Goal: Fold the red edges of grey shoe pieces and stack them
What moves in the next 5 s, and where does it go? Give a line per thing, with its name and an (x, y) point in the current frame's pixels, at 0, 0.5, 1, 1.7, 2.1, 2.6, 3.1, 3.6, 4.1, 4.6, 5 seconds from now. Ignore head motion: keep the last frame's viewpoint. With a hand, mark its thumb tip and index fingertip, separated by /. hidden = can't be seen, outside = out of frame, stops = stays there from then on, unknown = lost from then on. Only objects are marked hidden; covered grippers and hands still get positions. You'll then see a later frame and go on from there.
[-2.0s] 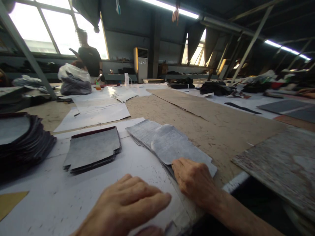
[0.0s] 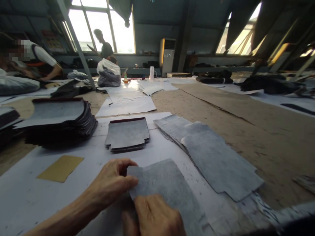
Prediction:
grey shoe piece with red edge: (165, 193) (141, 200) (141, 199) (139, 201) (140, 199) (133, 199) (132, 201) (130, 194) (130, 190) (128, 193) (131, 195)
left hand: (140, 178)/(141, 172) (115, 174)/(132, 167) (126, 167)/(140, 167) (127, 173)/(138, 169) (126, 173)/(139, 168) (115, 167)/(128, 164) (115, 172)/(126, 169) (107, 172)/(118, 168) (96, 186)/(113, 178) (96, 187)/(114, 175) (94, 186)/(113, 178)
right hand: (142, 200)/(139, 211) (154, 163)/(145, 154) (154, 161)/(148, 164) (155, 166)/(148, 166) (160, 160)/(152, 157) (142, 170)/(136, 170) (138, 174)/(130, 168) (130, 169)/(122, 170) (131, 173)/(115, 170) (133, 175)/(113, 172) (138, 155)/(126, 154)

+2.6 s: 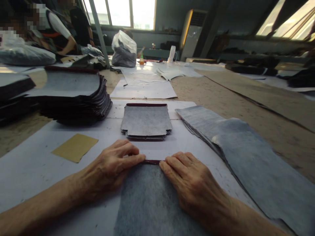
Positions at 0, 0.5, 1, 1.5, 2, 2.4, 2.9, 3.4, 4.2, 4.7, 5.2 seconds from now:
grey shoe piece with red edge: (157, 203) (154, 204) (152, 196) (152, 190) (149, 192) (155, 197) (168, 197) (167, 197) (172, 193) (172, 192) (172, 197)
left hand: (134, 159)/(151, 158) (135, 165)/(146, 163) (125, 163)/(138, 160) (113, 178)/(132, 171) (113, 178)/(133, 168) (111, 177)/(132, 172) (132, 168)/(151, 160) (132, 168)/(150, 150) (173, 169)/(194, 167) (174, 175)/(196, 166) (167, 173)/(190, 166)
right hand: (171, 171)/(158, 166) (162, 173)/(151, 163) (154, 166)/(142, 163) (152, 168)/(134, 161) (154, 171)/(131, 163) (169, 153)/(153, 148) (222, 186)/(201, 175) (229, 194)/(208, 182) (218, 182)/(195, 167) (217, 180)/(196, 168) (219, 184)/(193, 167)

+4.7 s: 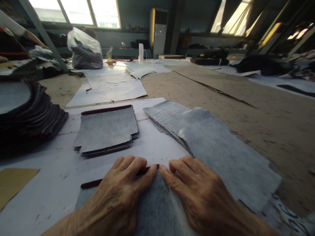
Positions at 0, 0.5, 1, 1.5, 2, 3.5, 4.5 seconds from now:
grey shoe piece with red edge: (135, 210) (135, 217) (123, 221) (118, 228) (104, 204) (115, 127) (102, 128)
left hand: (137, 188)/(161, 169) (127, 188)/(152, 171) (78, 197)/(108, 178) (77, 191)/(100, 166) (88, 190)/(97, 195) (77, 155)/(80, 134) unknown
right hand: (180, 180)/(161, 171) (182, 183)/(158, 170) (187, 175)/(165, 168) (142, 171)/(138, 176) (121, 180)/(122, 188) (126, 113)/(130, 117) (225, 181)/(226, 169)

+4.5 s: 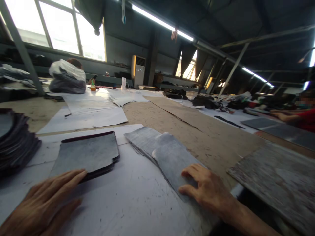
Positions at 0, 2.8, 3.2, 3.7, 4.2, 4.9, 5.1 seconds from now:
grey shoe piece with red edge: (181, 163) outside outside outside outside outside outside
right hand: (182, 186)/(182, 176) outside (117, 196)/(108, 191) (114, 198)/(106, 198) (109, 204)/(106, 205) (100, 207)/(94, 212) (98, 205)/(88, 204)

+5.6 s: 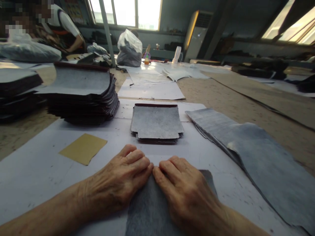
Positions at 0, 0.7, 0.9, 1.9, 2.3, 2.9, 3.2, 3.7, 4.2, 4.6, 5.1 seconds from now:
grey shoe piece with red edge: (167, 205) (167, 200) (166, 199) (166, 208) (182, 209) (192, 207) (190, 205) (188, 203) (191, 209) (185, 209) (181, 213)
left hand: (147, 176)/(154, 176) (129, 169)/(148, 168) (123, 179)/(144, 176) (126, 181)/(143, 182) (147, 176)/(158, 161) (197, 174)/(213, 181) (196, 178)/(218, 183) (198, 182)/(215, 183) (177, 178)/(206, 175) (174, 180)/(202, 178) (166, 176)/(173, 162)
right hand: (167, 176)/(155, 175) (160, 177)/(156, 186) (164, 177)/(149, 175) (171, 170)/(152, 159) (246, 196)/(226, 188) (240, 201)/(218, 186) (237, 199)/(215, 188) (241, 195)/(220, 183) (234, 197)/(208, 180) (246, 174)/(227, 169) (210, 180)/(204, 184)

